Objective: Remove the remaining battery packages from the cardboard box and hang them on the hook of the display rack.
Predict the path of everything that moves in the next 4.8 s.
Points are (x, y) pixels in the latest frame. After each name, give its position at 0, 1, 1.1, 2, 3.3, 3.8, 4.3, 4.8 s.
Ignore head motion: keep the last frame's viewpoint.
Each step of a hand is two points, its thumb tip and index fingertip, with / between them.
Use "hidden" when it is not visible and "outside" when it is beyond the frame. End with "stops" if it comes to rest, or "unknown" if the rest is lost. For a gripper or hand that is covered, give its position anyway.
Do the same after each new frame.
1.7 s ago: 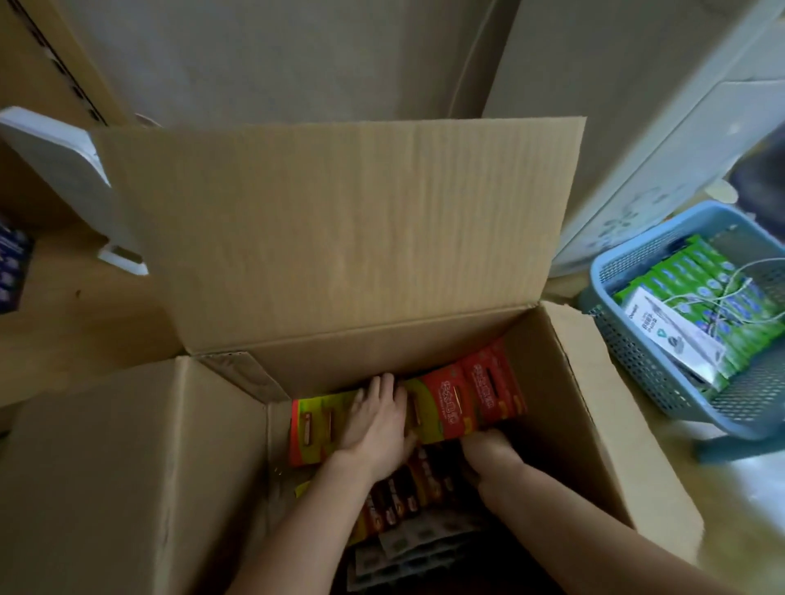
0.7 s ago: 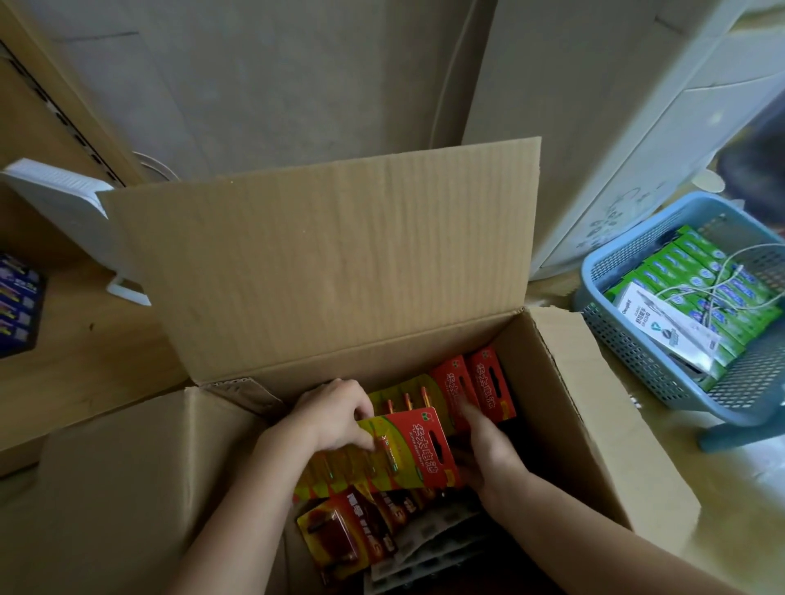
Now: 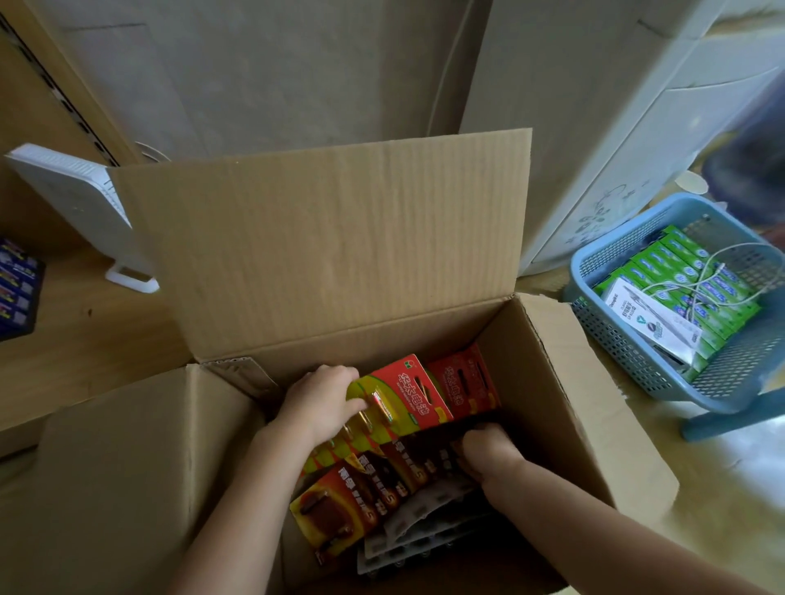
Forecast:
yellow-red thin battery card: (374, 415) (321, 359) (265, 340) hidden hidden hidden hidden hidden
yellow-red battery card: (451, 390) (475, 341) (527, 315) hidden hidden hidden hidden hidden
left hand: (373, 395)/(364, 394) (287, 360)/(296, 364) (161, 322)/(164, 326) unknown
right hand: (462, 443)/(451, 434) (537, 305)/(555, 329) (677, 156)/(745, 156) unknown

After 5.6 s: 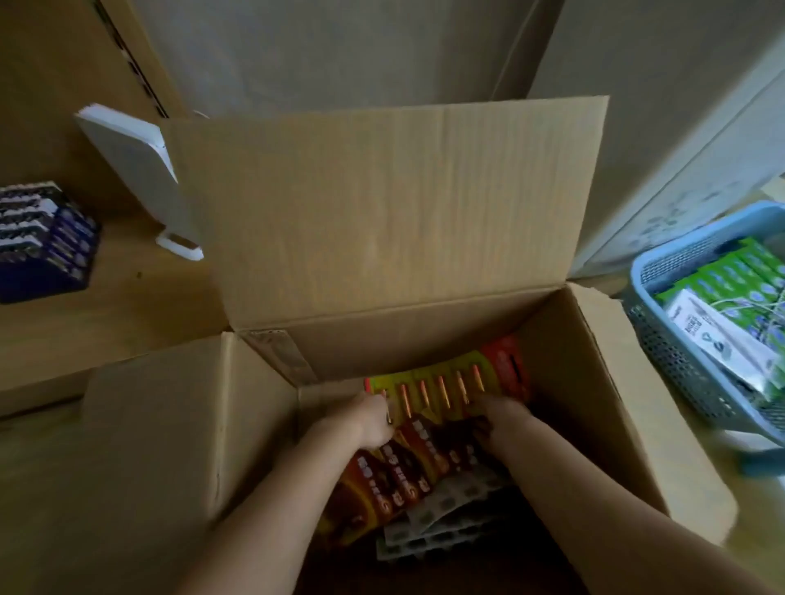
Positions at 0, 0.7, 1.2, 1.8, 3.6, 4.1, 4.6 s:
yellow-red battery card: (444, 388) (431, 381) (549, 231) hidden hidden hidden hidden
dark red two-battery pack: (411, 456) (402, 446) (236, 392) hidden hidden hidden hidden
left hand: (395, 424)/(388, 417) (400, 465)/(390, 472) (235, 333)/(237, 371) unknown
right hand: (462, 389)/(466, 396) (467, 384)/(472, 384) (640, 213)/(616, 216) unknown

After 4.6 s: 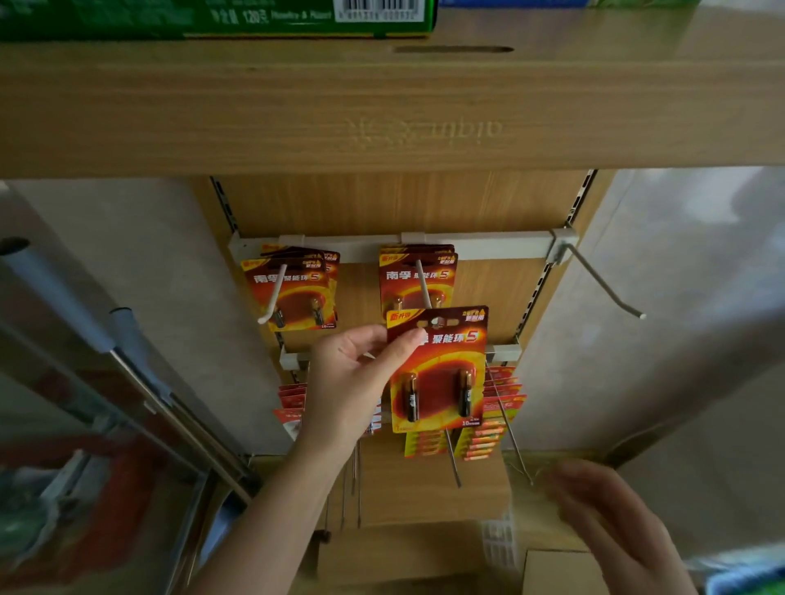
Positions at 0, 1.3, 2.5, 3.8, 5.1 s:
dark red two-battery pack: outside outside outside outside (426, 351)
dark red two-battery pack: outside outside outside outside (504, 404)

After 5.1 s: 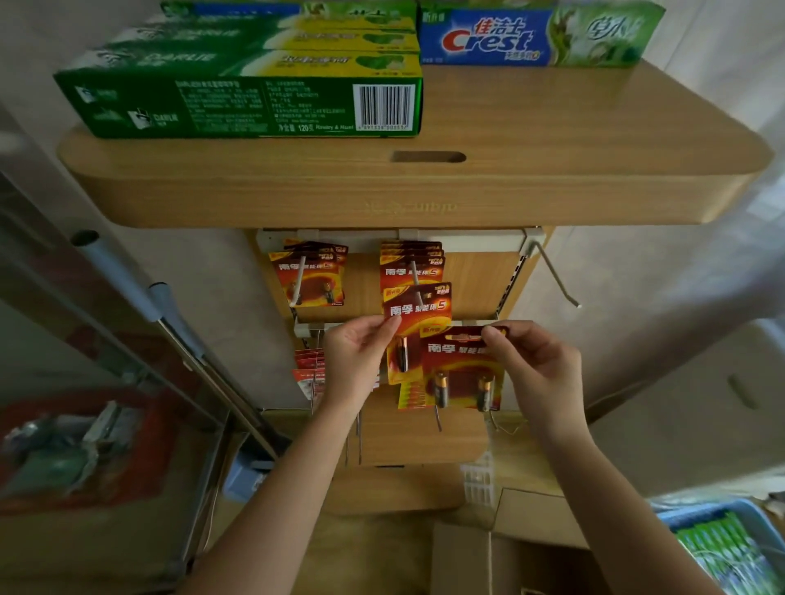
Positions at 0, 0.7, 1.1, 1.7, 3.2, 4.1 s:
dark red two-battery pack: (415, 329) (416, 291) stops
dark red two-battery pack: (464, 368) (305, 357) (307, 335) (311, 282) stops
left hand: (397, 319)/(399, 317) (258, 388)/(269, 377) (225, 373)/(237, 359) (275, 384)/(281, 371) outside outside
right hand: (493, 333)/(485, 330) (318, 314)/(312, 317) (317, 288)/(315, 293) (339, 312)/(345, 287) outside outside/(557, 590)

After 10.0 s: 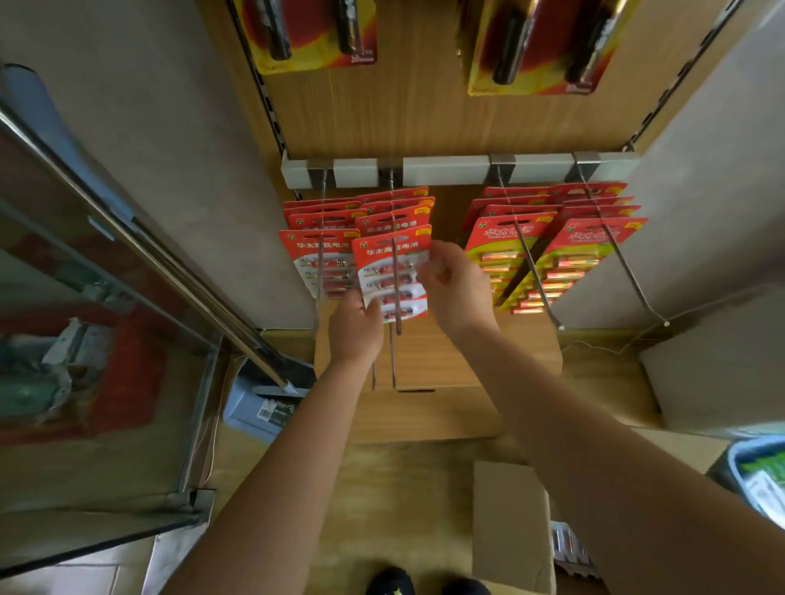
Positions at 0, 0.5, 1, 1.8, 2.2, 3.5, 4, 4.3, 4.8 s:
white-red four-battery card: hidden (582, 546) (582, 546) (581, 536) (571, 534) (730, 563) (462, 513) (326, 439) (312, 394)
white-red four-battery card: hidden (586, 564) (586, 564) (586, 564) (591, 550) outside (659, 551) (456, 461) (397, 404)
left hand: (373, 293)/(375, 292) (530, 471)/(530, 474) (640, 577)/(641, 575) (576, 531)/(570, 510) (569, 533)/(568, 525) outside/(702, 544) (446, 533)/(435, 490) (319, 455)/(318, 432) (312, 412)/(310, 388)
right hand: (424, 261)/(421, 244) (612, 493)/(585, 486) outside (610, 548)/(604, 541) (606, 534)/(608, 525) outside (636, 459)/(643, 465) (482, 397)/(476, 395) (436, 349)/(436, 350)

